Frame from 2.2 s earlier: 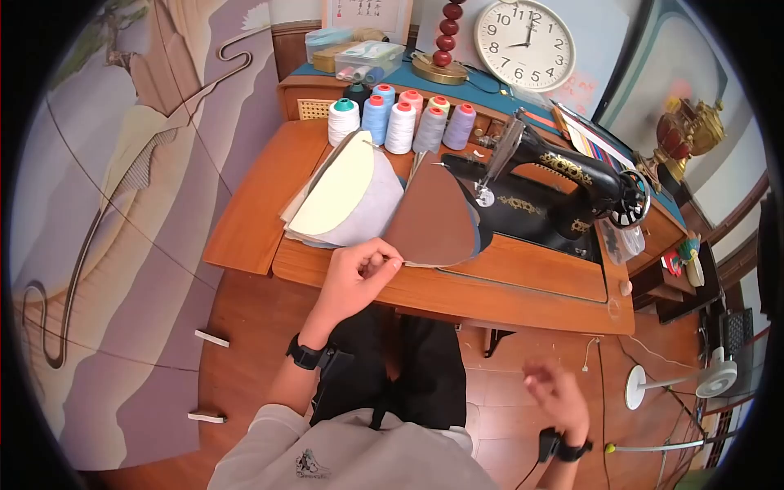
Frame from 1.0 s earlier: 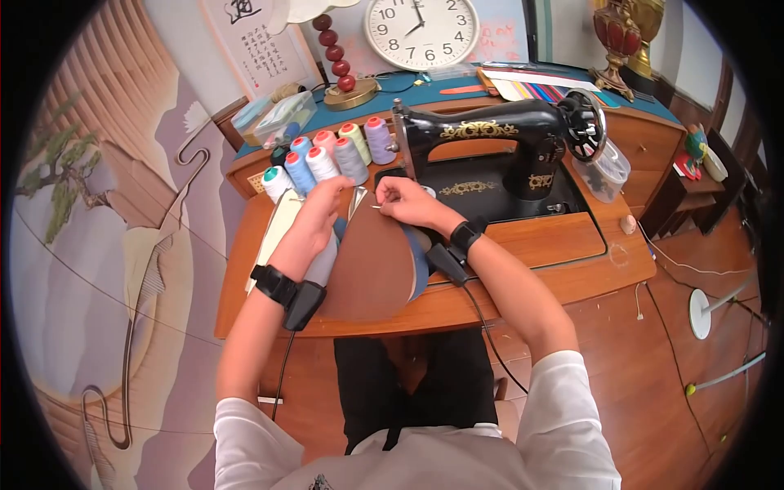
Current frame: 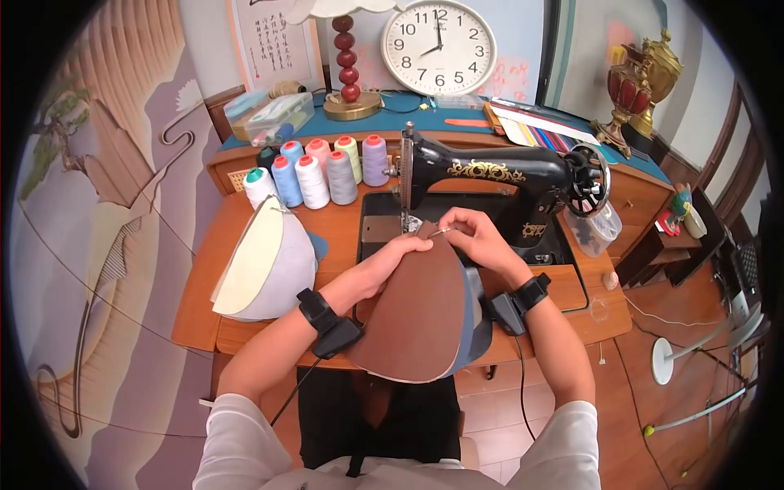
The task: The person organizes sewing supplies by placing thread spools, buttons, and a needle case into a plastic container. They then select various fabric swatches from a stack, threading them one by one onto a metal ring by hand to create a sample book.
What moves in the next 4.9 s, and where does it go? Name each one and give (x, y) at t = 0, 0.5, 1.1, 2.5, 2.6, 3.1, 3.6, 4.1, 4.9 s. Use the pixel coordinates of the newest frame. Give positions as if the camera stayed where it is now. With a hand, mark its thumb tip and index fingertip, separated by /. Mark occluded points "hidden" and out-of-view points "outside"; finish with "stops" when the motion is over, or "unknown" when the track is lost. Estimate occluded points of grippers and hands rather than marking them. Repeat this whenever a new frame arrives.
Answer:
brown-topped fabric swatch stack: (420, 309) (411, 308) (414, 308) (409, 309) (411, 308) (412, 307) (410, 306) (409, 306) (394, 288)
metal binder ring: (440, 230) (433, 228) (433, 232) (440, 229) (442, 229) (439, 227) (456, 224) stops
left hand: (426, 234)/(436, 252) (418, 229)/(426, 236) (421, 234)/(425, 237) (416, 231)/(424, 234) (417, 232)/(424, 235) (417, 231)/(426, 234) (417, 231)/(426, 239) (417, 231)/(426, 239) (379, 214)/(392, 218)
right hand: (444, 235)/(442, 234) (437, 233)/(450, 242) (441, 226)/(443, 230) (447, 219)/(441, 233) (447, 218)/(441, 231) (443, 224)/(440, 230) (459, 226)/(456, 221) (462, 238)/(453, 229) (424, 270)/(415, 235)

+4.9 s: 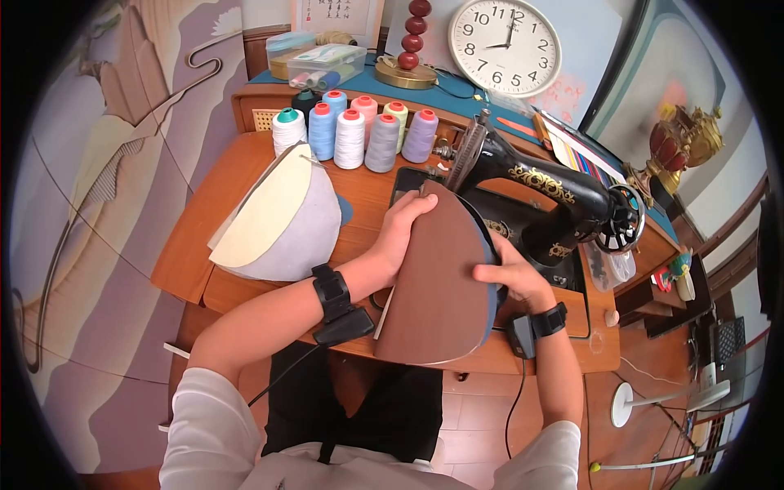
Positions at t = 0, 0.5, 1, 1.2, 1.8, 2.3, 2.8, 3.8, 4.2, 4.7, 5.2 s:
brown-topped fabric swatch stack: (436, 279) (432, 286) (268, 198) (168, 134) (225, 162) (230, 160) stops
cream and lavender fabric swatch stack: (279, 218) (279, 218) (279, 218) (279, 218) (279, 218) (279, 218) (279, 218) (391, 315) (429, 308) stops
metal binder ring: (309, 157) (309, 157) (309, 157) (309, 157) (309, 157) (309, 157) (309, 157) (442, 217) (459, 218) (472, 219) (483, 231)
left hand: (432, 194)/(440, 202) (442, 223)/(443, 214) (251, 153)/(271, 121) (148, 120)/(169, 123) (213, 145)/(224, 150) (226, 145)/(227, 135) (248, 150)/(247, 143) (399, 243)/(420, 250) (450, 233)/(459, 248) (462, 234)/(465, 250) (464, 238)/(464, 249)
right hand: (470, 268)/(457, 226) (467, 272)/(457, 231) (473, 266)/(430, 254) (467, 267)/(430, 257) (468, 257)/(431, 249) (468, 255)/(433, 250) (468, 261)/(436, 253) (516, 241)/(472, 211) (479, 226)/(470, 224) (489, 214)/(474, 228) (498, 220)/(493, 237)

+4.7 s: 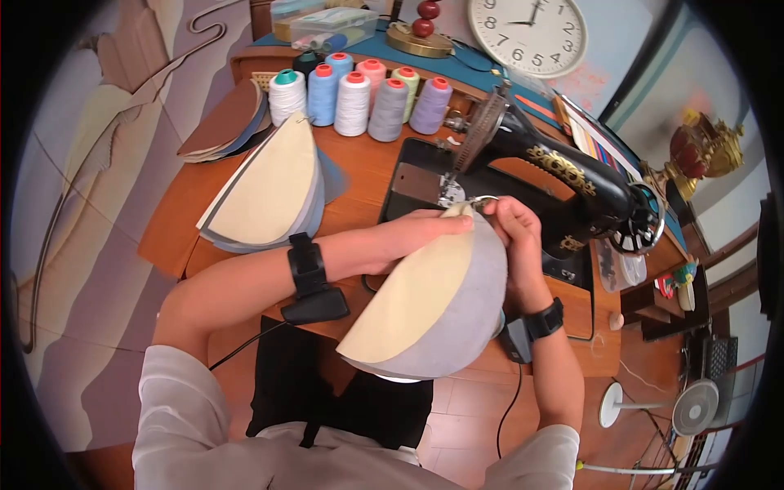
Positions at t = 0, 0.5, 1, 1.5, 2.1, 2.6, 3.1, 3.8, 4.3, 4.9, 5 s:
metal binder ring: (481, 201) (492, 215) (483, 218) (483, 222) (482, 222) (483, 214) (475, 212) (485, 206) (488, 203) (478, 211) (481, 208)
right hand: (501, 198)/(484, 211) (512, 206)/(504, 223) (496, 216)/(485, 221) (489, 219)/(487, 229) (483, 221)/(483, 228) (501, 213)/(494, 221) (486, 216)/(480, 212) (495, 212)/(491, 214) (505, 206)/(498, 206) (494, 213)/(480, 219) (501, 210)/(486, 217)

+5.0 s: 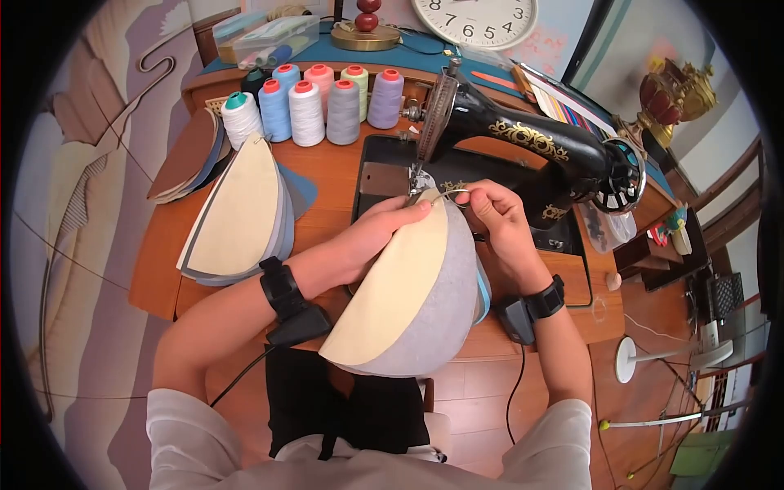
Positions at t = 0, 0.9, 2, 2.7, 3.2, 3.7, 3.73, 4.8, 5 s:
cream and lavender fabric swatch stack: (409, 292) (409, 288) (408, 288) (408, 289) (408, 283) (407, 278) (407, 276) (137, 175) (124, 161)
metal binder ring: (452, 194) (463, 196) (466, 197) (468, 196) (465, 192) hidden hidden (479, 195) (479, 195)
left hand: (428, 199)/(438, 213) (441, 232)/(437, 216) stops
right hand: (471, 193)/(457, 202) (473, 199)/(471, 196) (479, 199)/(473, 191) (482, 205)/(472, 187) (481, 202)/(473, 182) (468, 193)/(456, 186) (464, 201)/(450, 187) (440, 228)/(403, 227) (438, 227)/(406, 230)

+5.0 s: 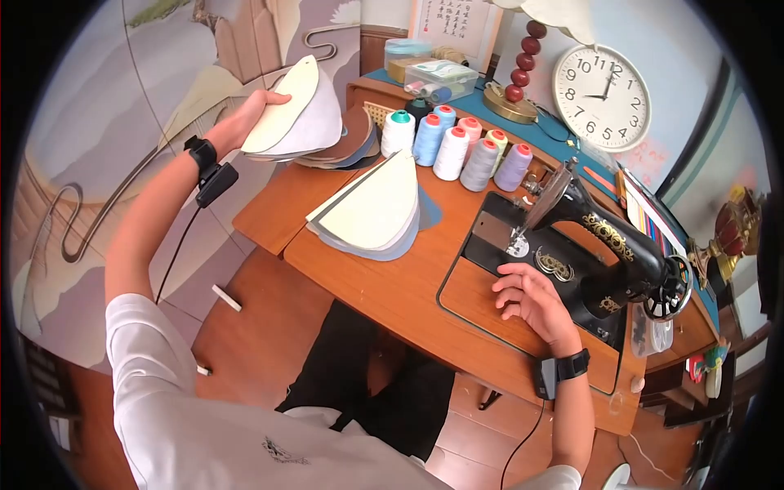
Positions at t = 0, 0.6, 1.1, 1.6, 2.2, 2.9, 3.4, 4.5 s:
cream and lavender fabric swatch stack: (295, 114) (342, 131) (351, 134) stops
cream, grey and blue fabric swatch stack: (371, 208) (371, 208) (372, 207) (389, 212) (479, 319) stops
metal binder ring: hidden hidden hidden (441, 163) (535, 252) (536, 259) (541, 274) (565, 247)
left hand: (289, 99)/(295, 114) (341, 121)/(332, 118) (403, 196)/(390, 176) (430, 193)/(426, 180) (517, 284)/(528, 286) (528, 277)/(526, 282) (528, 282)/(520, 279) (524, 273)/(525, 278)
right hand: (527, 274)/(502, 270) (527, 268)/(506, 268) (521, 275)/(504, 274) (519, 282)/(504, 279) (554, 257)/(540, 263) (551, 258)/(546, 276) (558, 257)/(560, 270) (578, 253)/(570, 255)

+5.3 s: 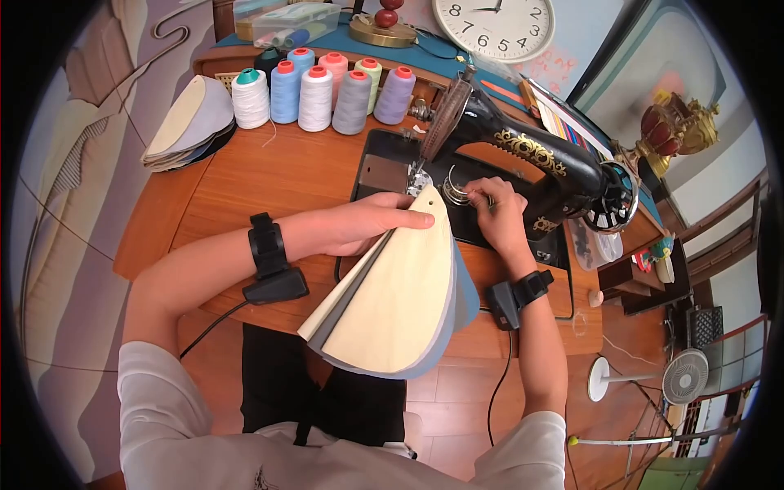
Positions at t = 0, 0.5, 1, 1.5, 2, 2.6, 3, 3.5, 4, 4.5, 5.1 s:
cream, grey and blue fabric swatch stack: (392, 290) (393, 290) (391, 258) (389, 268) (296, 223) (154, 105) (186, 118) (171, 123) stops
right hand: (473, 195)/(468, 193) (480, 188)/(471, 180) (459, 200)/(431, 190) (427, 257)/(414, 214) (450, 232)/(425, 210) (462, 202)/(454, 198) (476, 202)/(475, 187) (477, 199)/(471, 187) (482, 193)/(480, 189) (444, 230)/(443, 230) (401, 257)/(395, 257)

